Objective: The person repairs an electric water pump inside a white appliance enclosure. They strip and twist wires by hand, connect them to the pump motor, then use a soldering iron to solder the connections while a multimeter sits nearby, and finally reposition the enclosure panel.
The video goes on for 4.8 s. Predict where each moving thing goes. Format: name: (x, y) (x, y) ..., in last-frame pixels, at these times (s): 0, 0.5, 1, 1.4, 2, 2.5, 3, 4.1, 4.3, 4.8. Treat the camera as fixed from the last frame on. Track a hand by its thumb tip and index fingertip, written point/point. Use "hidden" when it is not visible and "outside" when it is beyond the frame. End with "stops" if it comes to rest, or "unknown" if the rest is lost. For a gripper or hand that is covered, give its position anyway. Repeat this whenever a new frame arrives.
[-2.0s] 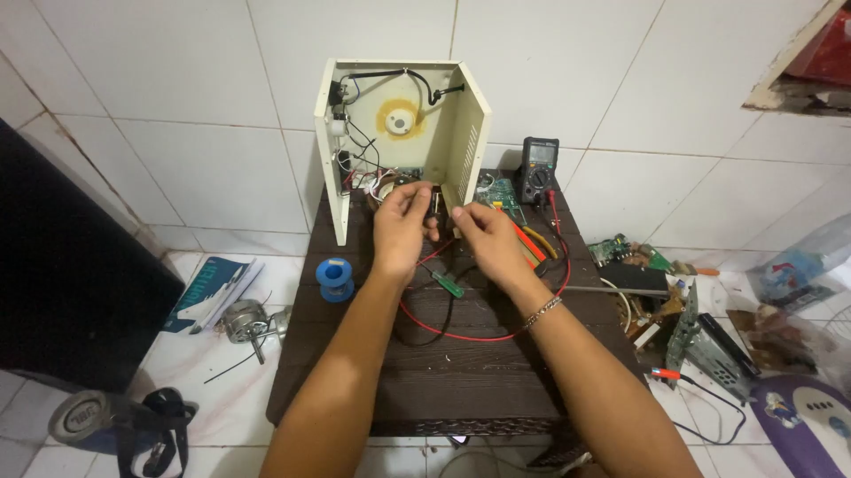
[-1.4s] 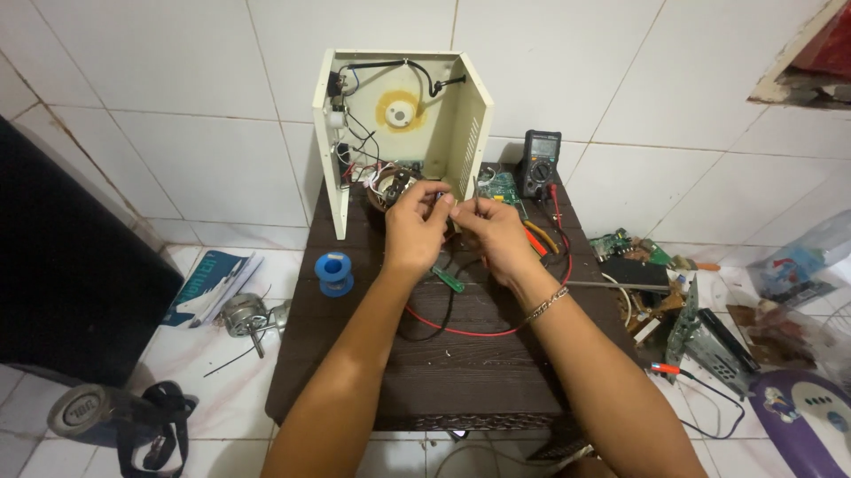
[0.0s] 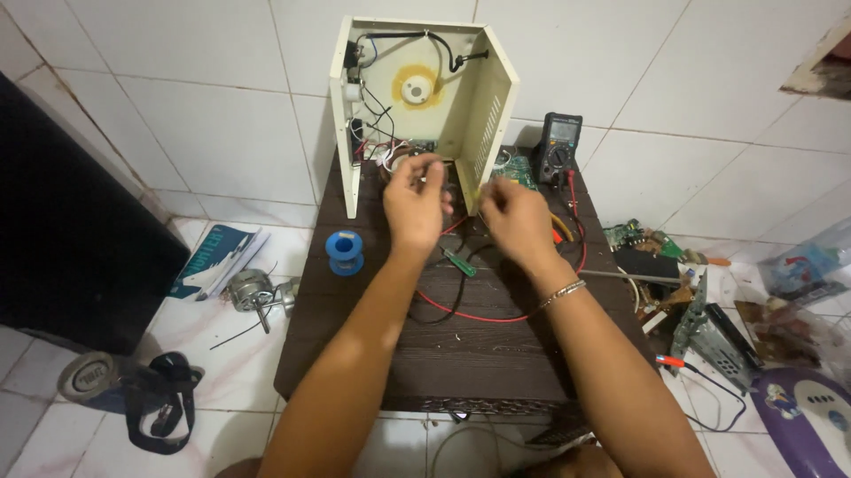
small black switch housing: (443, 175) (434, 166) (475, 198) (469, 200) (471, 204) (476, 204) (459, 210) hidden hidden hidden
small metal contact strip: hidden hidden hidden hidden hidden hidden (500, 183) (486, 173) (481, 173) (470, 172)
red-handled pliers: (556, 236) (556, 236) (556, 236) (556, 236) (556, 236) (556, 236) (556, 236) (556, 236) (556, 236) (539, 197)
left hand: (436, 166)/(438, 160) (436, 164)/(431, 147) (470, 197)/(479, 180) (463, 196)/(471, 181) (464, 196)/(473, 185) (465, 194)/(473, 187) (459, 193)/(461, 185) (480, 181)/(484, 171) (471, 173)/(470, 166) (472, 189)/(468, 171)
right hand: (483, 203)/(486, 201) (502, 197)/(498, 188) (502, 208)/(508, 188) (508, 209)/(505, 191) (483, 202)/(480, 194) (483, 198)/(487, 194) (509, 178)/(509, 178) (496, 170)/(489, 183) (545, 161)/(547, 162) (525, 208)/(533, 203)

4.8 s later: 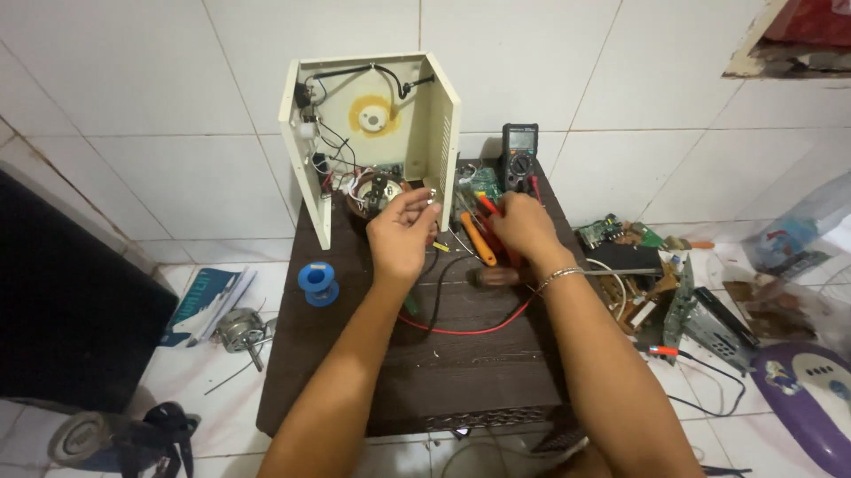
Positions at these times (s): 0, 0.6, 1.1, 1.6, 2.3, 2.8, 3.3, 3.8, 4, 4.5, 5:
red-handled pliers: (492, 212) (498, 183) (455, 199) (457, 200) (454, 201) (453, 198) (457, 192) (457, 199) (457, 201) (465, 195) (450, 219)
left hand: (436, 210)/(430, 194) (422, 202)/(416, 187) (420, 198)/(417, 192) (422, 197)/(421, 197) (428, 203)/(427, 203) (426, 205)/(425, 206) (429, 203)/(434, 206) (426, 200)/(435, 207) (425, 200)/(431, 208) (420, 200)/(426, 207) (449, 224)/(447, 216)
right hand: (494, 221)/(502, 215) (497, 173)/(500, 155) (451, 211)/(448, 188) (452, 214)/(449, 195) (449, 210)/(446, 194) (450, 210)/(449, 193) (449, 204)/(448, 194) (445, 209)/(445, 203) (445, 210)/(444, 205) (458, 202)/(456, 191) (446, 216)/(453, 195)

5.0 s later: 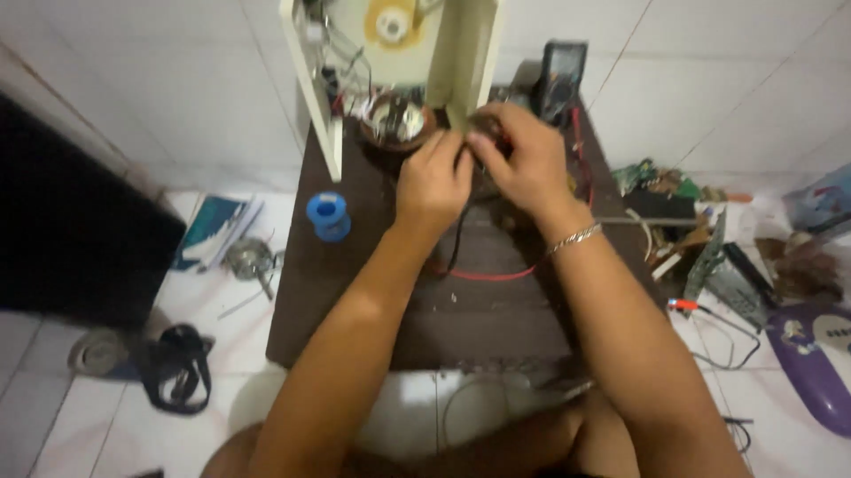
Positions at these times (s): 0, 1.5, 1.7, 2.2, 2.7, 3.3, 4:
red-handled pliers: (489, 130) hidden hidden hidden hidden hidden (542, 170)
left hand: (469, 149)/(468, 140) (460, 153)/(453, 151) (460, 147)/(452, 144) (453, 142)/(444, 142) (444, 138)/(435, 139) (439, 136)/(432, 124) (441, 122)/(439, 124)
right hand: (467, 139)/(477, 113) (479, 135)/(487, 132) (473, 141)/(479, 138) (475, 140)/(475, 134) (473, 135)/(477, 134) (468, 143)/(466, 131) (464, 130)/(469, 124)

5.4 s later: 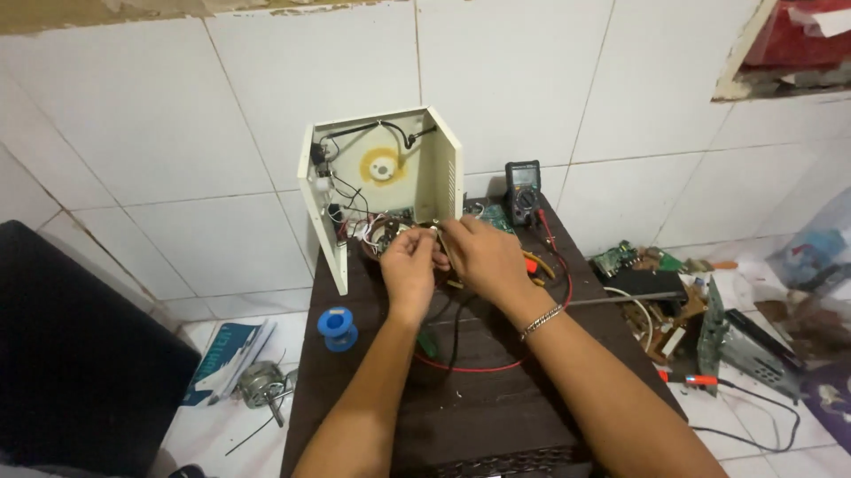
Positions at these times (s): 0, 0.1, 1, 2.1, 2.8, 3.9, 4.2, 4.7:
small black switch housing: hidden hidden hidden hidden (426, 261) (428, 235) stops
small metal contact strip: (433, 231) (436, 225) (440, 228) (459, 229) (465, 232) (443, 235) stops
red-handled pliers: (524, 263) (526, 261) (513, 222) hidden hidden (535, 273) stops
left hand: (428, 236)/(434, 237) (431, 238)/(437, 240) (435, 237)/(438, 239) (429, 245)/(427, 251) (431, 268)/(412, 263) (433, 241)/(438, 225) (433, 241)/(440, 230) (423, 239)/(436, 226)
right hand: (447, 238)/(450, 233) (452, 238)/(455, 232) (484, 200)/(486, 201) (465, 234)/(464, 228) (467, 239)/(462, 229) (451, 237)/(455, 230) (445, 248)/(449, 238) (444, 248)/(446, 241)

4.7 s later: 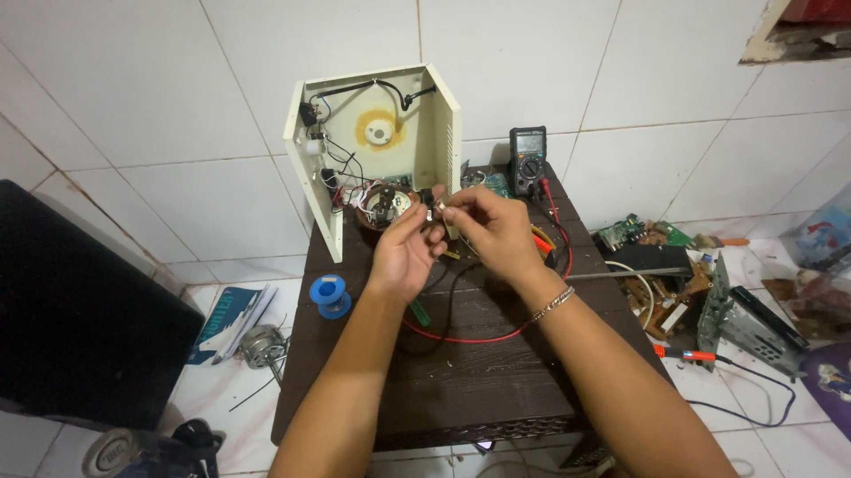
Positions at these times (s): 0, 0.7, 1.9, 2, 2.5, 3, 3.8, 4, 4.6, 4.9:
small black switch housing: (427, 199) (430, 202) (435, 209) (433, 207) (433, 205) (433, 203) (437, 209) (436, 208) (433, 220) (433, 220)
left hand: (423, 205)/(438, 191) (437, 211)/(439, 187) (445, 214)/(445, 198) (440, 211)/(443, 197) (437, 210)/(446, 197) (432, 209)/(440, 200) (431, 207)/(441, 200) (432, 209)/(441, 198) (422, 207)/(426, 212) (423, 207)/(426, 215)
right hand: (445, 215)/(447, 207) (459, 203)/(453, 195) (460, 203)/(458, 197) (457, 202)/(453, 196) (451, 207)/(448, 197) (452, 203)/(450, 204) (452, 205)/(453, 201) (452, 207)/(453, 204) (448, 212)/(443, 207) (449, 218)/(446, 212)

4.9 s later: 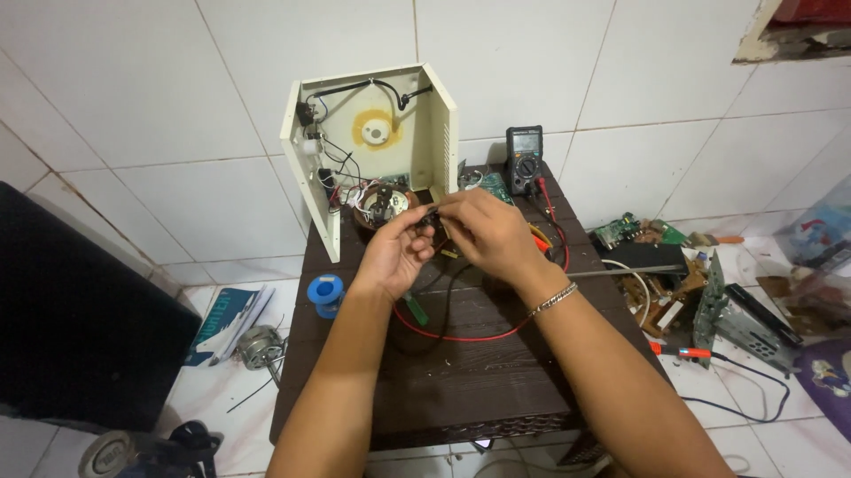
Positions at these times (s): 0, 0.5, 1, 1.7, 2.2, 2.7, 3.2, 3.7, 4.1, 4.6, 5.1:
small black switch housing: (429, 220) (428, 220) (424, 215) (423, 214) (421, 216) (422, 222) (418, 226) stops
small metal contact strip: hidden hidden (430, 208) (430, 212) (431, 216) (426, 225) (422, 230) hidden hidden hidden hidden
left hand: (419, 208)/(422, 215) (422, 205)/(422, 216) (413, 195)/(423, 210) (409, 190)/(422, 213) (405, 186)/(421, 215) (405, 194)/(428, 229) (409, 196)/(421, 237) stops
right hand: (444, 218)/(442, 212) (444, 215)/(440, 213) (439, 213)/(437, 213) (441, 218)/(437, 215) (441, 219)/(436, 217) (433, 228)/(429, 227) stops

